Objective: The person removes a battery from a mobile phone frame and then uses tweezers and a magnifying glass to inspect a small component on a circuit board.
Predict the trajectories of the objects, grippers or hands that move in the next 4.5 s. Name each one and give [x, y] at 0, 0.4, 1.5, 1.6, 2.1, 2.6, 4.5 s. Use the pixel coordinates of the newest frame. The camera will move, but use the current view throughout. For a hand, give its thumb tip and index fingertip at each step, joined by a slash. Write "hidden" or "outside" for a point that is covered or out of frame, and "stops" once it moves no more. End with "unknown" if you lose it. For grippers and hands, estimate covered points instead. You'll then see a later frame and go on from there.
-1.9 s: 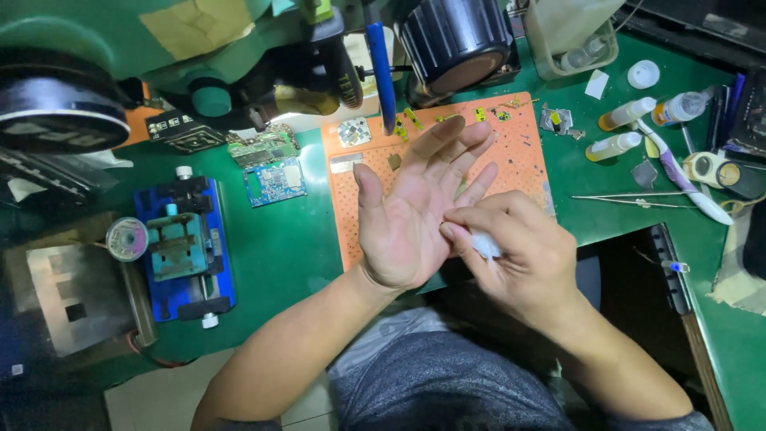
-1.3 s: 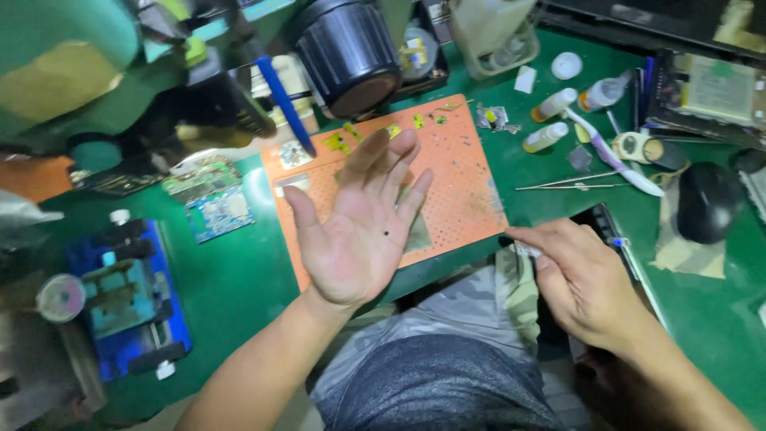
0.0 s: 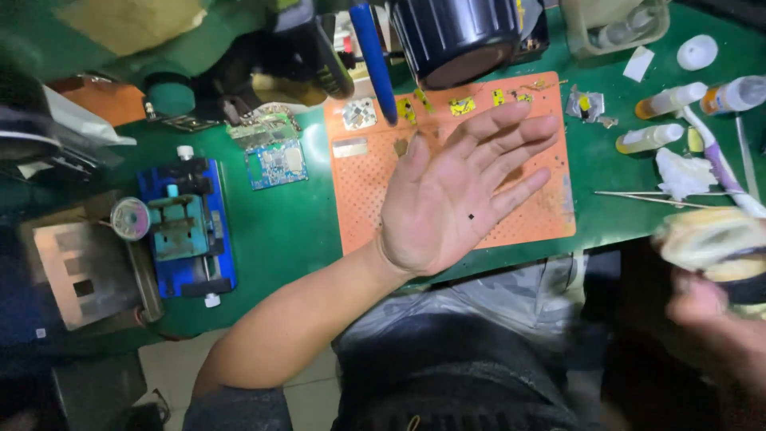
tiny black chip: [470, 217] [464, 213] [461, 217] [462, 217] [460, 215] [454, 211] [465, 210]
white and black magnifying loupe: [718, 245] [513, 254] [516, 254] [516, 255] [516, 254] [508, 250] [759, 158]
left hand: [419, 137]/[521, 110] [394, 129]/[524, 98] [390, 132]/[501, 95] [389, 131]/[498, 94] [389, 146]/[494, 106] [391, 165]/[489, 122] [395, 154]/[483, 112]
right hand: [646, 289]/[677, 240] [506, 274]/[516, 229] [512, 282]/[539, 230] [512, 280]/[540, 229] [509, 278]/[530, 236] [501, 276]/[524, 232] unknown

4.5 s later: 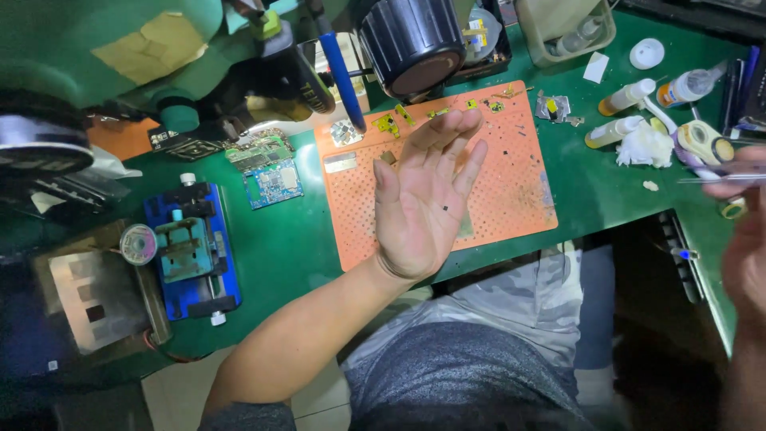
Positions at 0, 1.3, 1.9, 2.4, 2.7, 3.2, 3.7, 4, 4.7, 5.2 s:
tiny black chip: [445, 208] [450, 215] hidden hidden hidden [493, 227] [436, 230] [430, 226] stops
metal tweezers with red grip: hidden [556, 255] [652, 173] [701, 165] [723, 148] [596, 197] [531, 237] [523, 226] [524, 234] [521, 234]
left hand: [377, 163]/[452, 120] [381, 172]/[463, 121] [468, 165]/[492, 185] [432, 226]/[435, 179] [416, 240]/[424, 188] [417, 237]/[426, 188] [425, 237]/[447, 179] [413, 233]/[437, 181] stops

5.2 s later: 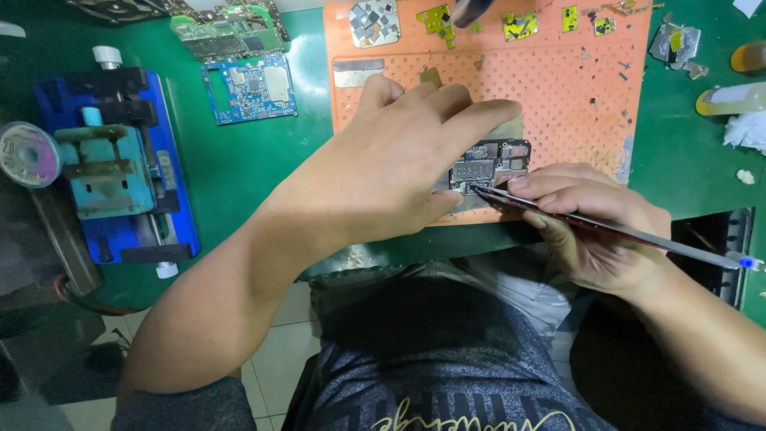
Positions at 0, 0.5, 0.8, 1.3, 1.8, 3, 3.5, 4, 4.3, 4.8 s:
white and black magnifying loupe: hidden hidden hidden hidden hidden outside [608, 351] [472, 168] [465, 161] [499, 131]
metal tweezers with red grip: [604, 225] [605, 226] [605, 226] [614, 226] [648, 226] hidden [579, 366] [644, 251] [547, 201] [546, 199]
small black phone circuit board: [490, 165] [491, 166] [491, 167] [491, 166] [491, 167] [507, 172] [507, 172] [507, 172] [486, 166] [481, 168]
left hand: [452, 196]/[511, 123] [452, 196]/[511, 123] [451, 194]/[510, 124] [453, 195]/[510, 123] [459, 198]/[512, 116] [497, 200]/[489, 199] [571, 374]/[627, 274] [479, 219]/[466, 139] [482, 201]/[457, 149] [480, 170]/[487, 122]
right hand: [535, 219]/[547, 205] [535, 218]/[547, 205] [537, 218]/[549, 205] [544, 218]/[562, 203] [574, 225]/[587, 208] outside [562, 324]/[591, 263] [600, 267]/[573, 197] [501, 204]/[505, 182] [505, 198]/[508, 183]

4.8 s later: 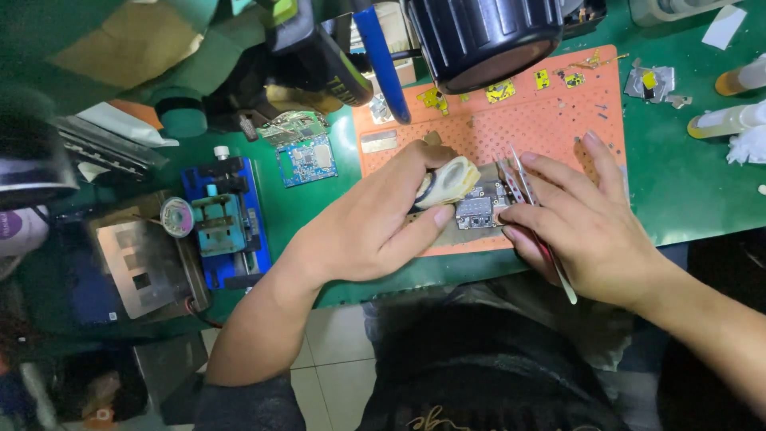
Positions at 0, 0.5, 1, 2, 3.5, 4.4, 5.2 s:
white and black magnifying loupe: [443, 186] [458, 212] [459, 206] [482, 239] [454, 195] [466, 220] [470, 229]
metal tweezers with red grip: [542, 227] [557, 229] [557, 232] [560, 227] [593, 239] [640, 239] [630, 251]
small black phone circuit board: [481, 206] [495, 211] [498, 211] [498, 203] [500, 205] stops
left hand: [448, 211]/[459, 175] [453, 225]/[474, 185] [461, 222]/[480, 175] [473, 256]/[463, 230] [461, 229]/[451, 189] [471, 238]/[471, 200] [470, 240]/[472, 213]
right hand: [508, 229]/[507, 217] [520, 233]/[520, 218] [520, 232]/[521, 218] [522, 233]/[526, 219] [555, 236]/[560, 212] [573, 233]/[565, 206] [544, 250]/[543, 229]

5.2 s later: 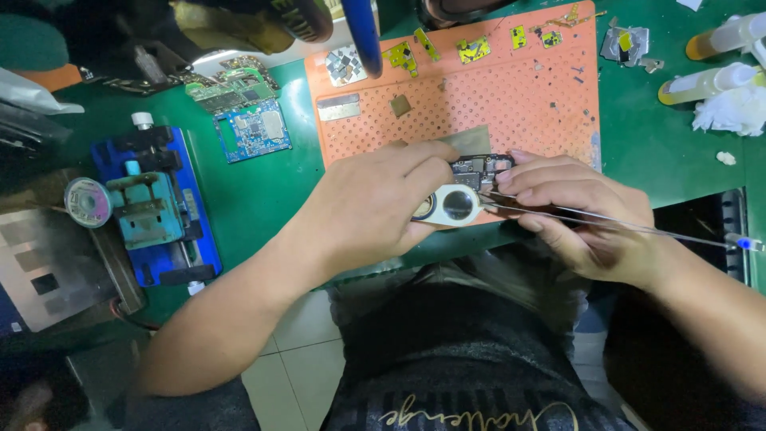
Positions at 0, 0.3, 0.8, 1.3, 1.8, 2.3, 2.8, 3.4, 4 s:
white and black magnifying loupe: [443, 205] [438, 193] [460, 215] [463, 214] [465, 214] [445, 188] [443, 183] stops
metal tweezers with red grip: [610, 221] [607, 220] [597, 219] [586, 211] [582, 208] [589, 210] [593, 226] [580, 230] [573, 237]
left hand: [443, 217]/[445, 187] [440, 218]/[441, 178] [447, 232]/[440, 208] [441, 227]/[439, 212] [439, 223]/[439, 214] [452, 207]/[444, 164] [437, 210]/[443, 167] [449, 206]/[437, 166] [456, 206]/[436, 167]
right hand: [522, 224]/[521, 202] [524, 222]/[522, 198] [521, 226]/[523, 204] [528, 220]/[536, 197] [519, 216]/[529, 197] [525, 215]/[541, 196] [516, 222]/[522, 213] [510, 222]/[514, 214] [506, 228]/[509, 215]

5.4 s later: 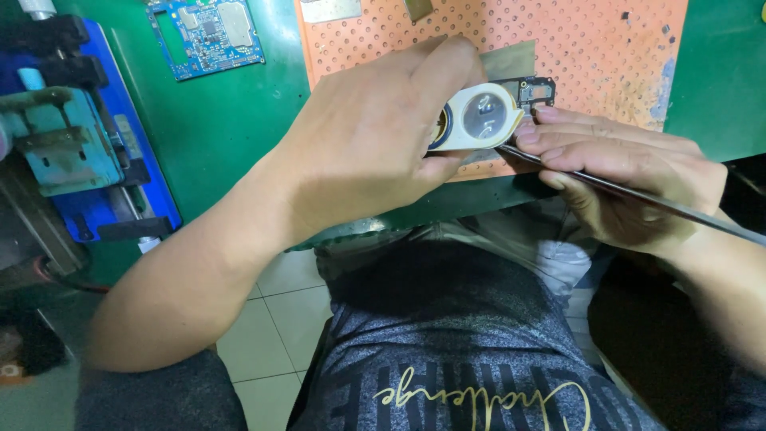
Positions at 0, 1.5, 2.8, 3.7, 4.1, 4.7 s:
white and black magnifying loupe: [473, 119] [472, 121] [503, 171] [495, 165] stops
metal tweezers with red grip: [632, 194] [631, 193] [593, 135] stops
left hand: [465, 153]/[461, 97] [461, 155]/[458, 99] [466, 166]/[483, 150] [456, 161]/[467, 152] stops
right hand: [542, 178]/[547, 160] [542, 177]/[547, 159] [527, 161]/[558, 134] [531, 154]/[564, 126] stops

